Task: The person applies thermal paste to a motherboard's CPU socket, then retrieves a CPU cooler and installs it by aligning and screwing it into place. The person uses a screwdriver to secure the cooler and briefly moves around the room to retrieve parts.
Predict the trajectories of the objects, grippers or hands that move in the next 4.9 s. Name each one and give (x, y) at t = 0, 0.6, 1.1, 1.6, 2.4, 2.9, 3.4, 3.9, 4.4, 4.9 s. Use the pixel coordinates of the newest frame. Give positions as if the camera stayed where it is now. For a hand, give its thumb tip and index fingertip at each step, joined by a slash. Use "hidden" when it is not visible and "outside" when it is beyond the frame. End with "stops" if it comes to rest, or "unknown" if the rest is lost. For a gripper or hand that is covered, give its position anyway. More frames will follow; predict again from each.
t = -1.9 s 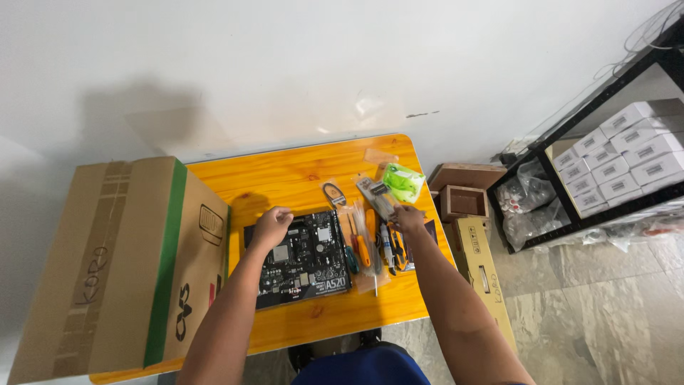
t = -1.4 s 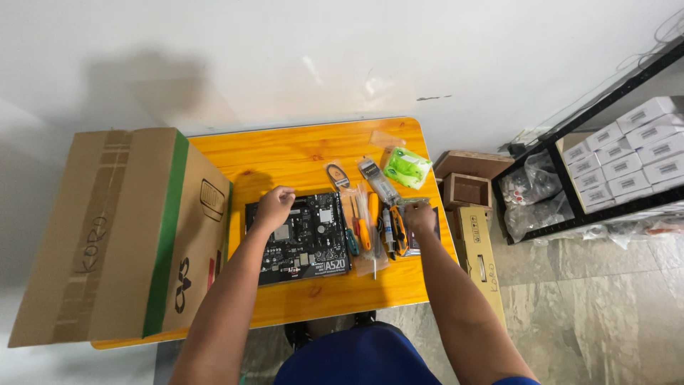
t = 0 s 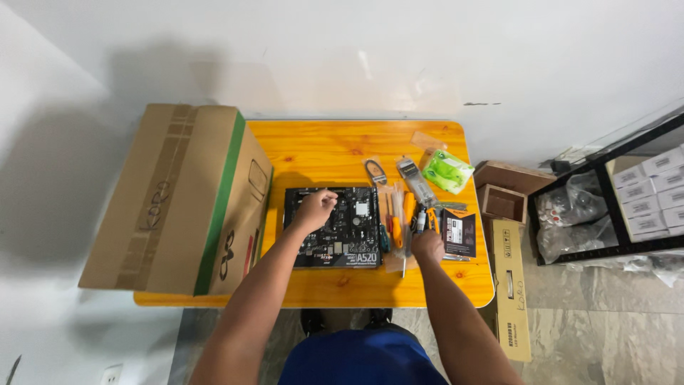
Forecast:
white thermal paste syringe: (420, 222) (348, 188) (342, 186) (355, 180) (364, 192) (375, 196) (366, 201) (336, 195) (327, 191) (333, 205)
small dark syringe cap: hidden hidden hidden hidden hidden (382, 182) (427, 194) (427, 257) (424, 267) (422, 271)
left hand: (336, 200)/(336, 197) (337, 172)/(342, 170) (324, 174)/(326, 177) (338, 167)/(340, 180) (363, 172)/(374, 175) (380, 178)/(392, 184) (376, 187)/(382, 190) (344, 186)/(349, 179) (332, 183)/(338, 175) (341, 191)/(345, 187)
right hand: (413, 231)/(422, 237) (354, 205)/(365, 194) (339, 195)/(343, 193) (361, 188)/(362, 176) (373, 183)/(372, 172) (382, 183)/(379, 175) (421, 184)/(420, 187) (417, 251)/(423, 251) (420, 262)/(429, 264) (334, 229)/(333, 201)

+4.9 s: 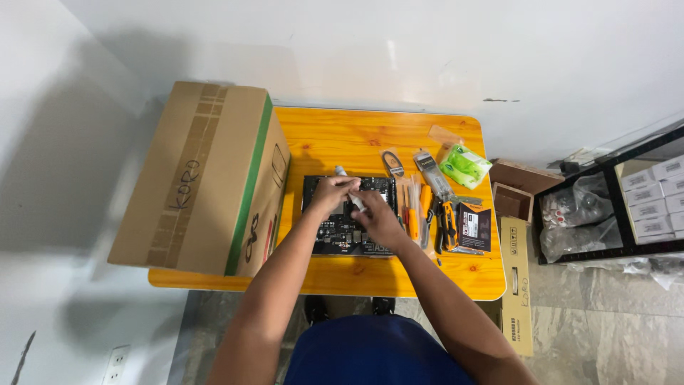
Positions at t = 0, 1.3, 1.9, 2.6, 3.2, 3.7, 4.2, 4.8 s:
left hand: (358, 181)/(361, 177) (326, 211)/(328, 197) stops
right hand: (352, 218)/(351, 190) (381, 185)/(365, 190) (376, 182)/(361, 189) stops

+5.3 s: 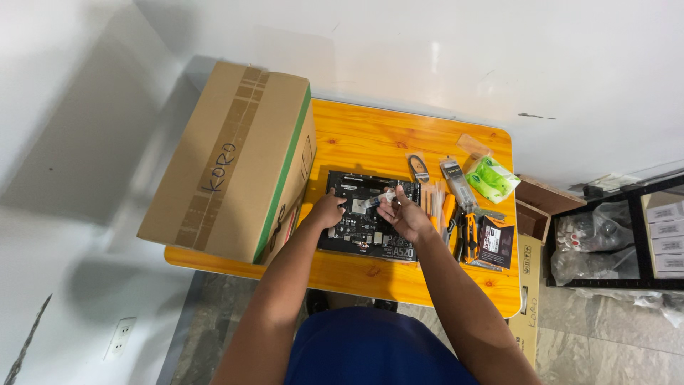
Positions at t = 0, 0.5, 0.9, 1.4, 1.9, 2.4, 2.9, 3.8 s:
white thermal paste syringe: (378, 199) (379, 200) (377, 197) (360, 212) (349, 221) (345, 225) (357, 213) (385, 189)
small dark syringe cap: hidden hidden hidden (455, 273) (455, 273) (455, 273) (455, 273) (434, 203)
left hand: (345, 209)/(348, 198) (345, 210)/(347, 197) (345, 209)/(346, 198) (356, 199)/(359, 211) (354, 217)/(352, 218) (350, 220)/(348, 215) (359, 214)/(361, 206) (383, 201)/(385, 186)
right hand: (399, 183)/(383, 190) (398, 184)/(382, 190) (399, 183)/(383, 188) (369, 216)/(361, 211) (342, 245)/(342, 227) (381, 232)/(377, 228) (479, 272)/(479, 270) (429, 207)/(432, 205)

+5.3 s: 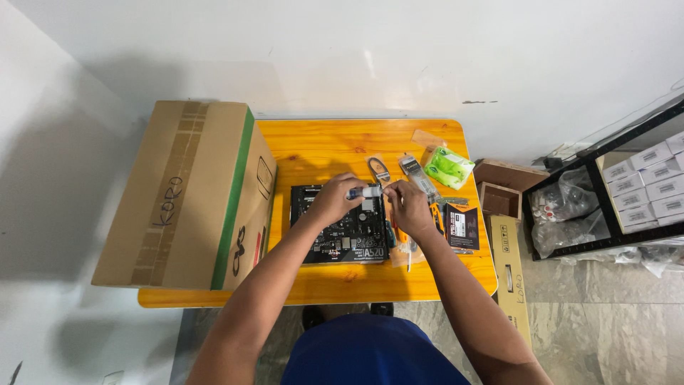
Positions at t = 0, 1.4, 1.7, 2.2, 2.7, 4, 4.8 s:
white thermal paste syringe: (363, 192) (388, 173) (377, 168) (385, 191) (418, 218) (426, 220) (426, 220)
small dark syringe cap: (385, 191) (406, 171) hidden hidden hidden hidden hidden
left hand: (363, 202)/(364, 189) (380, 180)/(385, 167) (368, 177)/(372, 164) (366, 193)/(358, 176) (318, 187)/(314, 177) (358, 201)/(360, 189) (616, 339)/(644, 333)
right hand: (386, 189)/(391, 192) (403, 168)/(407, 172) (390, 160)/(391, 173) (380, 199)/(380, 195) (408, 227)/(424, 224) (377, 214)/(377, 210) (630, 342)/(636, 335)

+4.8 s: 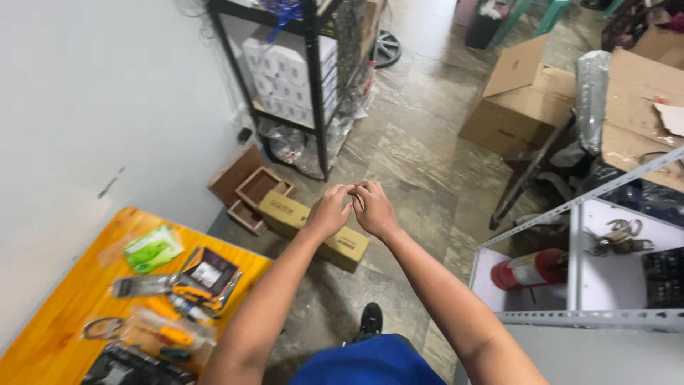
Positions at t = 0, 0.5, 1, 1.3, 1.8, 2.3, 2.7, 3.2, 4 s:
orange-handled screwdriver: (167, 310) (167, 310) (167, 310) (167, 310) (175, 296) (135, 294) outside outside outside
left hand: (350, 205)/(352, 187) (329, 201)/(328, 181) (142, 336)/(126, 323) outside outside outside outside outside outside
right hand: (354, 199)/(352, 192) (333, 198)/(328, 189) (187, 307)/(178, 303) (195, 302)/(196, 301) (185, 297)/(191, 280) (141, 297)/(155, 276) outside outside outside

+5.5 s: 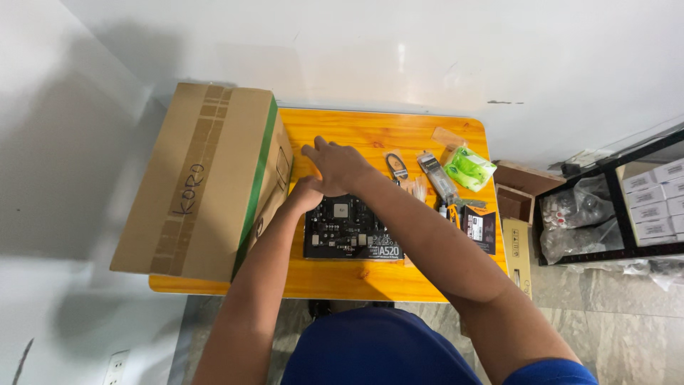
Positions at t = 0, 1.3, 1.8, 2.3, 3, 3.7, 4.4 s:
orange-handled screwdriver: (318, 174) (320, 176) (324, 176) (325, 181) (320, 188) stops
left hand: (327, 181)/(328, 179) (325, 192)/(324, 194) (325, 206)/(326, 204) (314, 207)/(317, 209) (326, 214)/(325, 213) stops
right hand: (309, 181)/(309, 153) (318, 175)/(312, 160) (324, 172)/(319, 155) (325, 177)/(323, 160) (317, 187)/(316, 170) (313, 191)/(318, 173) (312, 195)/(323, 178)

